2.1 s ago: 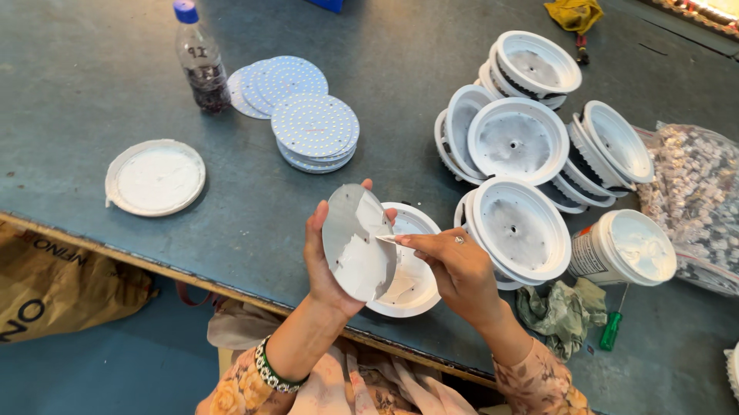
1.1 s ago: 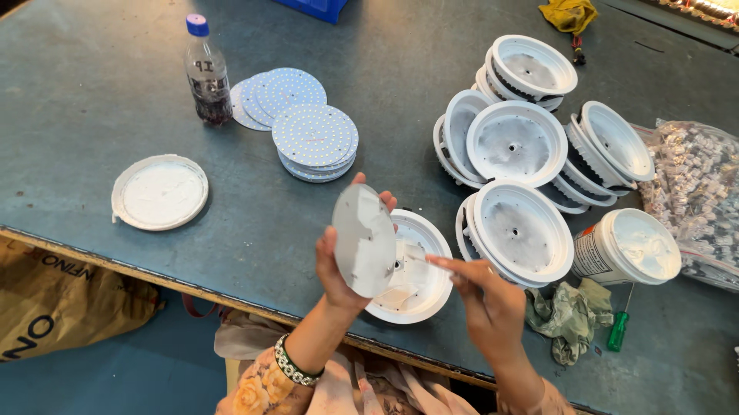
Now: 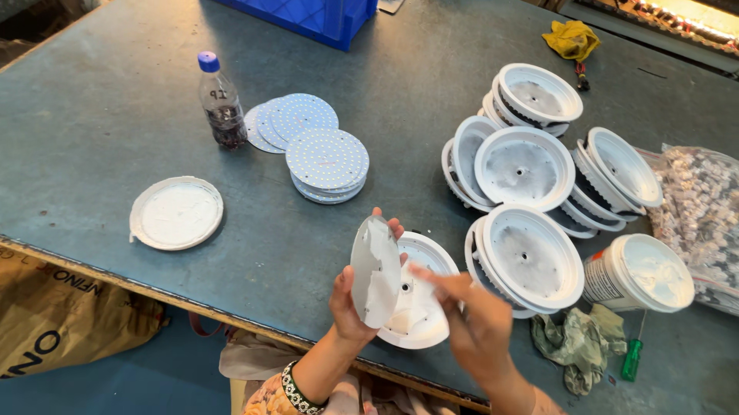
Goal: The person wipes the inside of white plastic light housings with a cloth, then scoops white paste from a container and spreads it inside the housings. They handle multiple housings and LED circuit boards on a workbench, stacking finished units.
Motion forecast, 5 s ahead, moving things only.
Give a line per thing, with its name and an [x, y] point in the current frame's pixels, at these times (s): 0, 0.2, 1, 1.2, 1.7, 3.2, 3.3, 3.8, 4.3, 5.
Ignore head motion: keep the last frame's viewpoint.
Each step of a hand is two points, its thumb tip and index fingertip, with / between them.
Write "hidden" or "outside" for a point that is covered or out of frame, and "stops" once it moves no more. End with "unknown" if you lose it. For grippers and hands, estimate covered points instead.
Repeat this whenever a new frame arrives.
round LED circuit board: [376, 272] [382, 275] [370, 266] [378, 264] [368, 263] [357, 266] [360, 267] [358, 260] [350, 259] [422, 275]
flat paste scraper: [406, 267] [404, 243] [379, 252] [381, 257] [375, 310] [354, 284] [373, 248] [352, 251] [352, 294] [535, 303]
left hand: [345, 270]/[375, 215] [356, 278]/[384, 217] [350, 261]/[368, 212] [360, 257]/[369, 215] [331, 246]/[366, 213] [318, 251]/[356, 211] [321, 253]/[361, 213] [319, 240]/[357, 210] [306, 237]/[350, 212] [451, 306]/[433, 229]
right hand: [429, 288]/[419, 263] [425, 261]/[417, 243] [396, 271]/[392, 253] [399, 274]/[393, 256] [417, 317]/[399, 304] [387, 292]/[372, 276] [398, 271]/[384, 254] [384, 266]/[367, 252] [383, 319]/[367, 307] [557, 318]/[554, 303]

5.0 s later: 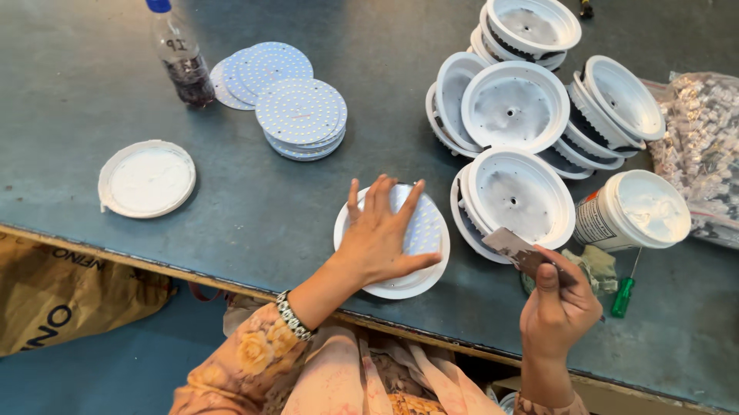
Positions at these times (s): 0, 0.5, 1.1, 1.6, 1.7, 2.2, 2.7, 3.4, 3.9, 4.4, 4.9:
round LED circuit board: [406, 231] [390, 236] [362, 136] [407, 12] stops
flat paste scraper: [522, 252] [533, 257] [594, 334] [581, 345] [583, 329] [703, 255] [672, 241] [691, 221] [672, 218] [703, 197] [664, 225]
white round light housing: [391, 241] [391, 241] [364, 137] [408, 7] stops
left hand: [436, 260]/[415, 182] [392, 277]/[383, 240] [317, 119]/[315, 109] [366, 33]/[345, 30] [388, 38]/[375, 32] [438, 143]/[440, 131] [461, 200]/[454, 171] [443, 199]/[433, 175] [425, 201]/[420, 179] [412, 199]/[409, 179] [412, 202]/[410, 181]
right hand: [543, 266]/[542, 252] [567, 271]/[555, 257] [617, 324]/[607, 323] [596, 337]/[592, 325] [598, 326]/[592, 315] [706, 276]/[708, 259] [715, 256]/[684, 237] [714, 230]/[711, 216] [690, 207]/[680, 202] [722, 198]/[713, 188] [669, 227]/[657, 214]

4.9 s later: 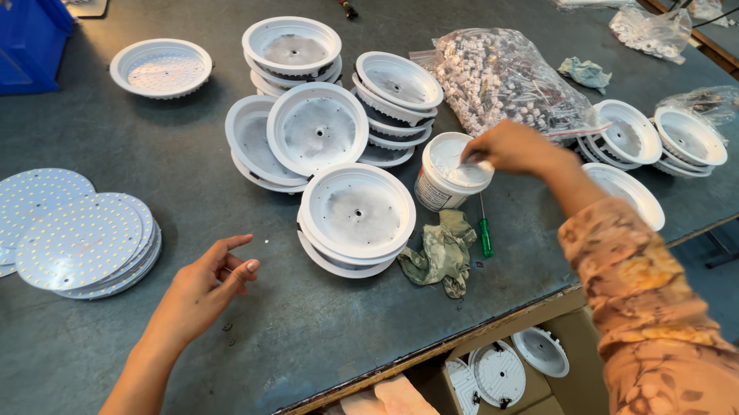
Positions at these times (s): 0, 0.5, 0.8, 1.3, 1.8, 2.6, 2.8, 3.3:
flat paste scraper: [471, 160] [477, 143] [455, 162] [492, 153] [504, 169] [384, 173] [385, 167] [257, 296]
white round light housing: [358, 211] [358, 211] [358, 211] [358, 211] [358, 211] [362, 202] [346, 193] [237, 338]
left hand: [257, 264]/[249, 241] [246, 268]/[241, 245] [242, 272]/[238, 248] [223, 283]/[223, 258] [220, 286]/[221, 262] [324, 175]/[308, 162] [310, 174]/[290, 158] [169, 346]/[177, 342]
right hand: [475, 160]/[463, 154] [494, 139]/[485, 131] [472, 161]/[458, 155] [505, 147]/[500, 144] [518, 160]/[511, 158] [400, 171]/[393, 162] [413, 171]/[406, 156] [283, 285]/[265, 273]

